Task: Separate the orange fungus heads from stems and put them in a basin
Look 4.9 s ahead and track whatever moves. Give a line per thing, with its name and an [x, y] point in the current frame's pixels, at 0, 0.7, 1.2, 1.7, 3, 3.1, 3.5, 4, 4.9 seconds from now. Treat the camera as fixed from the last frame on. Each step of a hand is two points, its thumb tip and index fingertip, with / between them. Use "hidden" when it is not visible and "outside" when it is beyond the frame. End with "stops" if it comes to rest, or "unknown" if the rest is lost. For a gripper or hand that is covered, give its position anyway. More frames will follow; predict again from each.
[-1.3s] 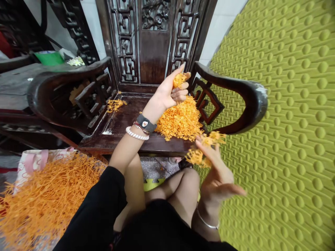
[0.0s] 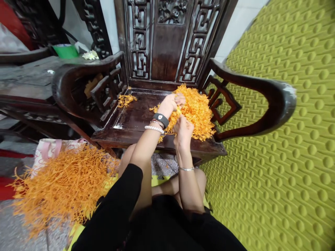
branched orange fungus sprig: [175, 117] [186, 130] [187, 138] [187, 144] [184, 142] [187, 149] [201, 149] [251, 149] [181, 140]
left hand: [180, 95]/[173, 94] [161, 72]/[162, 85] [201, 122]/[191, 128] [171, 92]/[166, 100] [178, 152]/[175, 136] [181, 154]/[176, 132] [192, 148]/[182, 157] [168, 113]/[165, 118] [188, 141]/[190, 154]
right hand: [179, 111]/[182, 126] [198, 118]/[190, 124] [192, 125]/[192, 140] [196, 132]/[194, 148] [192, 127]/[186, 124] [191, 130]/[186, 127] [205, 144]/[202, 142] [332, 141]/[302, 145] [229, 161]/[197, 175]

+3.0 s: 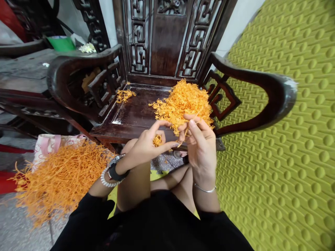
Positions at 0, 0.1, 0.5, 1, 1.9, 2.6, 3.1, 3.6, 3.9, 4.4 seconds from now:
branched orange fungus sprig: [183, 136] [187, 142] [200, 142] [251, 142] [181, 134] [169, 143] [173, 139] [158, 135] [154, 132] [158, 143]
left hand: [177, 146]/[175, 131] [180, 148]/[176, 126] [191, 141]/[181, 151] [168, 108]/[165, 113] [187, 135]/[189, 148] [175, 148]/[170, 165] [170, 149]/[166, 173] [158, 140]/[166, 160] [153, 137]/[165, 149] [163, 146]/[161, 166]
right hand: [192, 121]/[186, 117] [190, 123]/[186, 120] [205, 137]/[201, 135] outside/[304, 138] [228, 154]/[195, 168] [174, 125]/[172, 134] [207, 83]/[203, 110] [185, 98]/[186, 94] [179, 113]/[170, 128] [171, 129]/[157, 132]

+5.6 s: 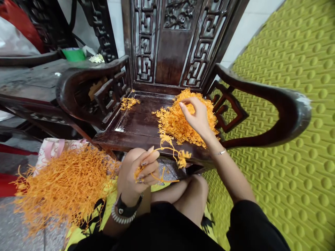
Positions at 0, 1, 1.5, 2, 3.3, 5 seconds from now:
branched orange fungus sprig: [165, 150] [156, 175] [153, 166] [152, 156] [158, 152] [151, 147]
left hand: [152, 150]/[143, 166] [153, 170]/[141, 189] [148, 164]/[140, 179] [143, 159]/[134, 172] [138, 151]/[135, 168] unknown
right hand: [183, 106]/[182, 106] [134, 133]/[135, 133] [139, 118]/[140, 112] [158, 116]/[148, 119] [180, 115]/[179, 117] [166, 80]/[173, 100]

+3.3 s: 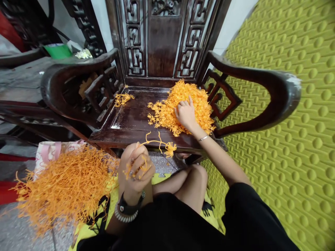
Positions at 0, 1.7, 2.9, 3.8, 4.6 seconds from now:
branched orange fungus sprig: [154, 144] [148, 140] [161, 156] [120, 140] hidden
right hand: [175, 106]/[175, 109] [156, 70]/[165, 90] [161, 116]/[173, 134] [175, 100]/[176, 98] [162, 138]/[160, 137]

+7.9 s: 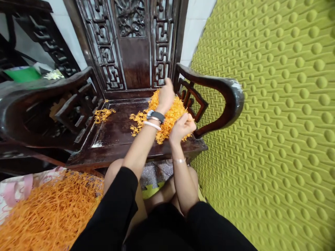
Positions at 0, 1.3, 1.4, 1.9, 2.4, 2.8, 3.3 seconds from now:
branched orange fungus sprig: [103, 115] [103, 115] [101, 112] [96, 111] [154, 146] [156, 148] [159, 155]
left hand: [168, 86]/[169, 84] [45, 198]/[37, 197] [43, 201]/[38, 198] [97, 129]/[81, 115] [115, 123]/[119, 127] [144, 124]/[145, 127] [124, 148]/[132, 140]
right hand: [187, 109]/[182, 121] [105, 113]/[103, 107] [106, 109]/[106, 108] [92, 75]/[90, 82] [184, 144]/[173, 135] [178, 153]/[172, 133] [180, 130]/[174, 141]

